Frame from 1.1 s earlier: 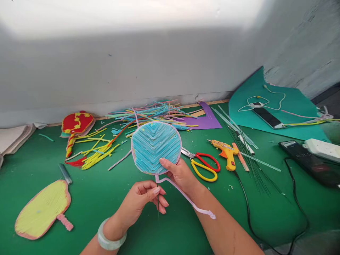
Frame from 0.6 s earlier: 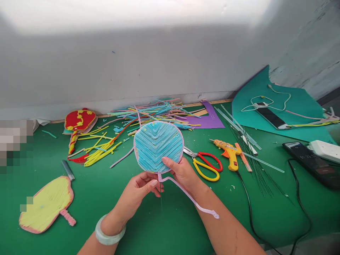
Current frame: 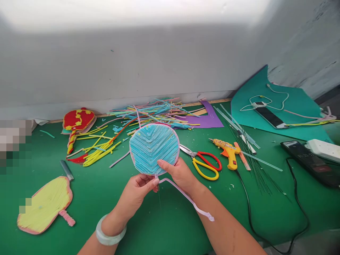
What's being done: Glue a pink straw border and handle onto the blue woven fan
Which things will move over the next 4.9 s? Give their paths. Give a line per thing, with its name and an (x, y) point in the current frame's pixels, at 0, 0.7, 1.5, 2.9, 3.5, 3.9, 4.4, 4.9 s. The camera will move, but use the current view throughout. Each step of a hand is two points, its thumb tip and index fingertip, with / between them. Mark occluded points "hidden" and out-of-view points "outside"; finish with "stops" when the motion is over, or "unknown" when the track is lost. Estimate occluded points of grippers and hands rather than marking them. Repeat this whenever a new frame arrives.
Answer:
blue woven fan with pink border and wire stem: (155, 149) (154, 149) (155, 149) (154, 150) (159, 147) (151, 157) (152, 171) (139, 181)
left hand: (159, 179)/(158, 182) (159, 179)/(158, 182) (160, 180)/(157, 182) (152, 171)/(151, 179) (150, 180)/(155, 179) (154, 181)/(160, 188) (145, 174)/(148, 177) (140, 163)/(140, 162)
right hand: (158, 161)/(153, 156) (158, 161)/(153, 156) (160, 160)/(154, 156) (157, 162)/(152, 163) (165, 153)/(160, 148) (160, 161)/(151, 161) (175, 149)/(146, 182) (162, 191)/(142, 191)

